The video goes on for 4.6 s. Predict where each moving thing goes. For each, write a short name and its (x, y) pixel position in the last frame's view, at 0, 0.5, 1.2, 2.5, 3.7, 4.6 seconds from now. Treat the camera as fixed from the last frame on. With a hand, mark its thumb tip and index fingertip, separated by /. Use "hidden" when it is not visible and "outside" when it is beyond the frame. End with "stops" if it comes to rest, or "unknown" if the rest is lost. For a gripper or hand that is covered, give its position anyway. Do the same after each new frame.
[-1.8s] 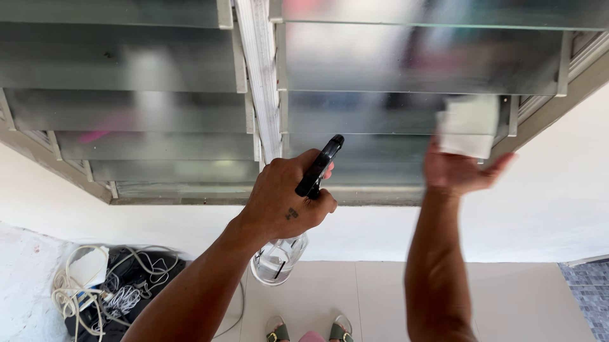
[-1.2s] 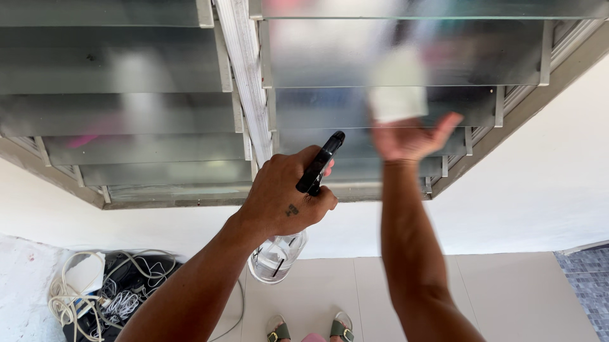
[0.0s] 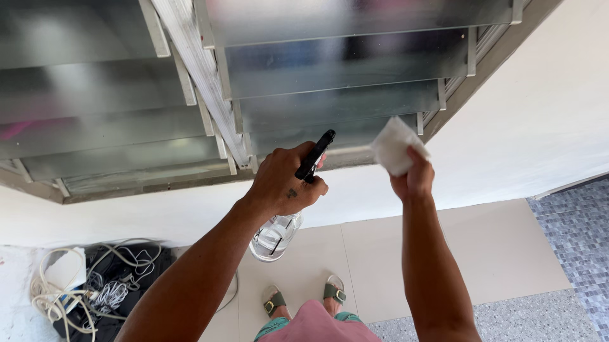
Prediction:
clear spray bottle with black trigger: (282, 222) (281, 222) (270, 229) (284, 228) (274, 235) (261, 244)
folded white paper towel: (398, 145) (349, 89) (333, 103) (412, 120) (360, 112) (407, 126)
left hand: (321, 187)/(318, 167) (319, 182)/(313, 161) (301, 185)/(298, 166) (322, 193)/(319, 171) (305, 198)/(302, 181) (291, 208)/(290, 189)
right hand: (410, 147)/(403, 136) (408, 108)/(358, 84) (391, 111)/(341, 96) (426, 122)/(415, 109) (405, 130)/(380, 119) (442, 141)/(420, 120)

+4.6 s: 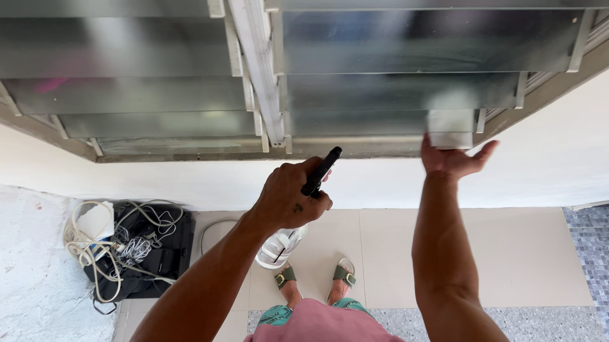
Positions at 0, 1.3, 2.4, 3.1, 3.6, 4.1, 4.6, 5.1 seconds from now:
clear spray bottle with black trigger: (286, 236) (299, 233) (292, 240) (280, 235) (299, 229) (299, 233) (308, 238) (312, 247)
folded white paper towel: (450, 122) (415, 155) (425, 133) (354, 132) (405, 163) (427, 137) (399, 125) (371, 120)
left hand: (322, 202)/(321, 180) (336, 199)/(334, 178) (326, 207)/(325, 187) (313, 199)/(311, 180) (337, 198)/(336, 179) (339, 200)/(336, 181) (342, 207)/(341, 187) (343, 214)/(343, 186)
right hand: (490, 142)/(465, 116) (421, 152)/(428, 149) (459, 144)/(442, 133) (381, 136)/(363, 125) (423, 157)/(415, 150) (427, 132)/(450, 131) (379, 152)/(387, 128) (375, 150)/(356, 130)

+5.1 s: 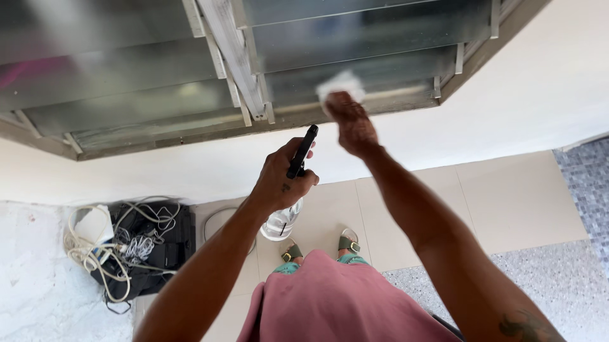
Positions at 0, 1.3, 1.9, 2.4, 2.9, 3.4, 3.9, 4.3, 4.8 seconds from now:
clear spray bottle with black trigger: (285, 213) (282, 229) (262, 217) (273, 204) (276, 204) (279, 204) stops
folded white paper towel: (341, 92) (401, 87) (398, 88) (324, 111) (374, 81) (357, 90) (384, 91) (397, 117) (309, 76)
left hand: (311, 178)/(310, 152) (318, 182)/(305, 161) (300, 170)/(297, 153) (308, 160)/(303, 144) (312, 154)/(308, 138) (315, 154)/(311, 141) (316, 154)/(313, 140) (325, 156)/(320, 141) (323, 152)/(317, 137)
right hand: (347, 122)/(327, 103) (363, 102)/(391, 80) (371, 107)/(390, 79) (325, 139)/(324, 108) (375, 117)/(363, 71) (350, 133)/(345, 82) (385, 131)/(372, 88) (398, 114)/(401, 103) (294, 88)/(292, 70)

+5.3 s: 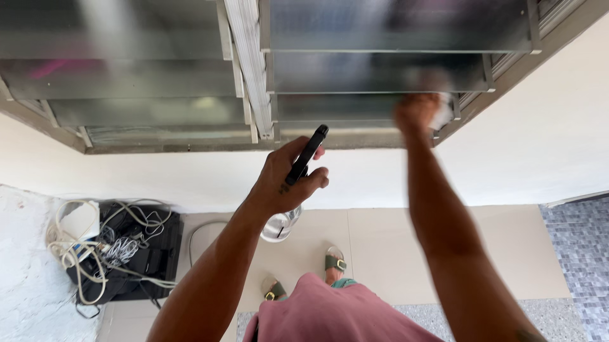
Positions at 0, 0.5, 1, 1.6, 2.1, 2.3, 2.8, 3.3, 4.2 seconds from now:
clear spray bottle with black trigger: (283, 219) (272, 222) (287, 215) (298, 206) (287, 203) (288, 204) (261, 208) (262, 208) (311, 207)
folded white paper towel: (431, 98) (383, 106) (300, 123) (349, 71) (446, 66) (309, 65) (446, 74) (370, 75) (503, 33)
left hand: (325, 171)/(320, 157) (314, 181)/(307, 155) (331, 168)/(325, 145) (347, 160)/(343, 139) (332, 151)/(331, 132) (334, 155)/(336, 130) (306, 155)/(306, 137) (310, 159)/(315, 140) (350, 152)/(348, 134)
right hand: (401, 97)/(405, 81) (375, 119)/(372, 98) (325, 142)/(319, 132) (337, 81)/(332, 65) (423, 61)/(432, 48) (304, 83)/(301, 62) (431, 78)/(433, 58) (357, 87)/(353, 64) (520, 47)/(509, 34)

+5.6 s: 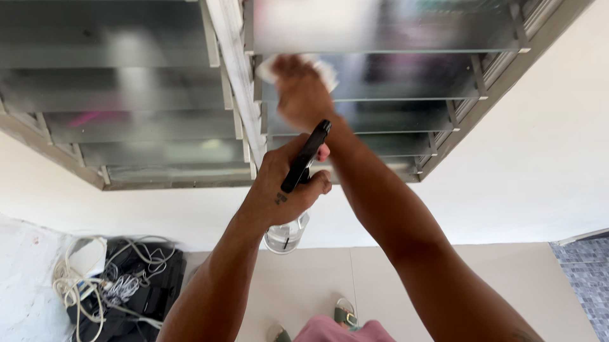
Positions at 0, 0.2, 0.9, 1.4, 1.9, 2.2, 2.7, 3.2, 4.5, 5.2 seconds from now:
clear spray bottle with black trigger: (286, 228) (284, 227) (284, 225) (286, 227) (275, 233) (262, 234) (269, 220) (288, 217) (292, 199) (307, 194)
folded white paper towel: (297, 72) (336, 86) (343, 91) (340, 78) (470, 13) (279, 22) (496, 28) (382, 17) outside outside
left hand: (322, 175)/(324, 157) (323, 173)/(323, 158) (323, 172)/(325, 158) (329, 173)/(331, 158) (320, 175)/(320, 160) (306, 170)/(306, 152) (310, 160)/(308, 144) (333, 155)/(331, 136) (335, 121)/(330, 105) (353, 116)/(348, 99)
right hand: (288, 87)/(277, 64) (336, 110)/(321, 90) (340, 109)/(326, 94) (330, 93)/(321, 71) (482, 26)/(476, 16) (289, 34)/(277, 21) (482, 38)/(478, 21) (381, 59)/(371, 10) (326, 15)/(320, 5) (335, 16)/outside

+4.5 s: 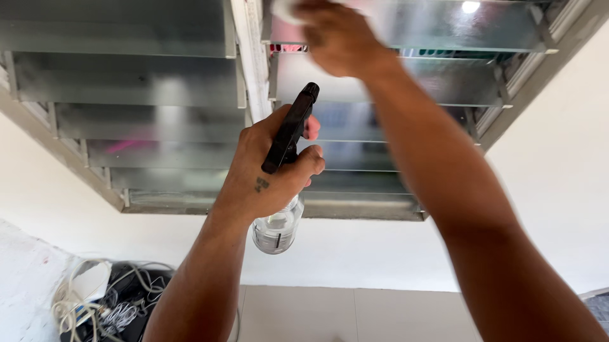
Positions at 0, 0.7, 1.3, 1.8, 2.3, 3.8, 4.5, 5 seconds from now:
clear spray bottle with black trigger: (279, 219) (292, 215) (287, 218) (272, 232) (229, 267) (132, 298) (48, 275) (9, 271)
folded white paper towel: (297, 10) (308, 26) (363, 12) (356, 19) (347, 28) (241, 71) (255, 98) (221, 72)
left hand: (317, 149)/(314, 136) (334, 145)/(330, 130) (332, 144)/(328, 128) (325, 154)/(321, 136) (268, 196)/(263, 183) (164, 223)/(161, 208) (92, 207)/(81, 191) (39, 199)/(39, 184)
right hand: (322, 52)/(317, 43) (328, 54)/(317, 33) (342, 37)/(351, 10) (525, 3)/outside (330, 52)/(309, 8) (257, 98)/(243, 67) (264, 115)/(250, 88) (220, 85)/(205, 51)

